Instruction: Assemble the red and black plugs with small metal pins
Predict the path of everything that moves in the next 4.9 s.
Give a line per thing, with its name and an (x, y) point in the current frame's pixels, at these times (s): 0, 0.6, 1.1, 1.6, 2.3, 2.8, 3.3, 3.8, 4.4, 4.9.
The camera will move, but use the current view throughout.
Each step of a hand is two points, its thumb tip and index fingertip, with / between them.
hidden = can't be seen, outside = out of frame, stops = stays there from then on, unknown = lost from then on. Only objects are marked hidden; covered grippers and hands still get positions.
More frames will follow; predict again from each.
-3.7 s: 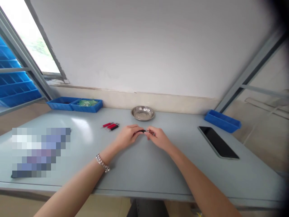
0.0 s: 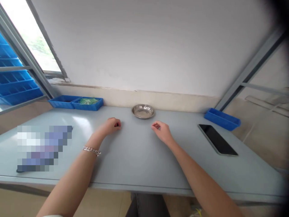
black pen-like plug: (116, 125) (117, 125) (123, 126) (141, 130) stops
left hand: (119, 128)/(119, 128) (115, 127)/(115, 126) (123, 128)/(122, 128) (139, 133)/(140, 132) (140, 133)/(142, 131) stops
right hand: (153, 127)/(152, 127) (153, 127)/(152, 127) (151, 127)/(150, 127) (146, 131)/(145, 129) (146, 132)/(146, 131) (146, 133)/(146, 132) (146, 129)/(147, 134) stops

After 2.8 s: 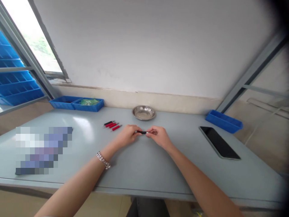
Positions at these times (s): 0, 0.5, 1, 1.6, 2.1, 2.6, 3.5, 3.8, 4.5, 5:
black pen-like plug: (142, 133) (142, 132) (142, 131) (141, 131) (142, 131) (142, 130) (105, 121) (107, 122) (110, 123) (112, 123)
left hand: (140, 134)/(143, 133) (141, 133)/(144, 133) (141, 133)/(143, 132) (141, 132)/(143, 132) (141, 133)/(143, 132) (141, 132)/(142, 130) (105, 120)/(106, 120) (106, 121)/(106, 121) (109, 122)/(109, 122) (112, 122)/(111, 122)
right hand: (147, 135)/(147, 134) (147, 131)/(148, 136) (147, 132)/(148, 133) (147, 131)/(148, 134) (148, 132)/(148, 135) (148, 131)/(148, 134) (149, 130)/(149, 134) (149, 130)/(150, 134) (149, 131)/(151, 136) (149, 131)/(152, 137)

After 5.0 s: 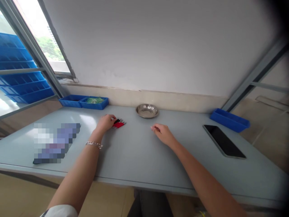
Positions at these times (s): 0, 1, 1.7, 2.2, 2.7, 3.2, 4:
red pen-like plug: (120, 125) (122, 123) (135, 126) (146, 130) (148, 127) stops
left hand: (116, 119)/(116, 119) (121, 126)/(122, 125) (133, 128)/(133, 129) (144, 132)/(145, 131) (146, 128)/(143, 134) stops
right hand: (152, 127)/(155, 133) (152, 128)/(155, 133) (149, 129)/(149, 132) (150, 126)/(153, 134) (152, 124)/(155, 131) (152, 124)/(154, 130) (152, 126)/(154, 127)

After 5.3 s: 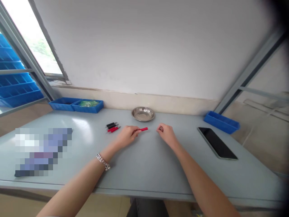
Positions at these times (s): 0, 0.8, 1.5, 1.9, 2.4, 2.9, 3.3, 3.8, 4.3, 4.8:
red pen-like plug: (143, 129) (144, 130) (142, 131) (109, 117) (109, 123) (110, 124) (112, 124) hidden hidden hidden
left hand: (141, 131)/(140, 135) (142, 132)/(142, 134) (142, 133)/(142, 132) (108, 118)/(108, 118) (106, 123)/(106, 123) (110, 123)/(108, 124) (114, 123)/(111, 124) (118, 127)/(116, 128) (117, 130)/(116, 129) (118, 132)/(116, 131)
right hand: (158, 130)/(157, 132) (153, 125)/(152, 130) (147, 130)/(148, 132) (148, 129)/(149, 133) stops

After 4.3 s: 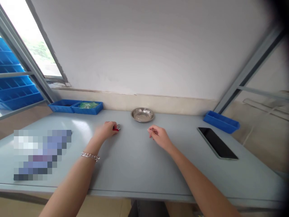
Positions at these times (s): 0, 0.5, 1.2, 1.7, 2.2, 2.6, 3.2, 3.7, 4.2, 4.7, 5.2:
red pen-like plug: (116, 129) (118, 131) (130, 132) (142, 133) (143, 131) (145, 132) (143, 131) (143, 132) (143, 132) (140, 127) (140, 128)
left hand: (117, 131)/(115, 130) (118, 133)/(116, 132) (129, 135)/(127, 135) (142, 135)/(142, 135) (143, 131)/(142, 135) (143, 132)/(141, 136) (142, 128)/(137, 141) (141, 128)/(139, 140) (142, 130)/(139, 138) (138, 125)/(136, 135) (138, 125)/(136, 135)
right hand: (149, 130)/(149, 133) (149, 131)/(149, 134) (147, 132)/(147, 134) (147, 130)/(147, 135) (147, 130)/(149, 133) (149, 128)/(149, 131) (147, 132)/(149, 131) (147, 133)/(149, 131) (147, 131)/(149, 132) (152, 129)/(152, 128) (156, 129)/(155, 130)

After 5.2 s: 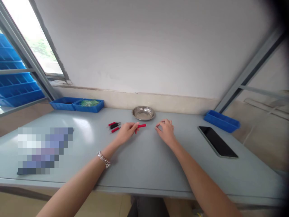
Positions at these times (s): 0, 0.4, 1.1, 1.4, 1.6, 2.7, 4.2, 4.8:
red pen-like plug: (141, 126) (142, 127) (142, 127) (142, 126) (142, 127) (144, 130) (112, 123) (113, 122)
left hand: (140, 124)/(137, 134) (140, 124)/(138, 134) (140, 124)/(137, 134) (140, 124)/(137, 134) (140, 124)/(137, 134) (143, 131)/(143, 131) (112, 122)/(112, 123) (116, 123)/(114, 122)
right hand: (156, 128)/(156, 128) (157, 130)/(156, 131) (157, 131)/(155, 130) (158, 131)/(155, 130) (158, 131)/(156, 130) (149, 130)/(149, 130) stops

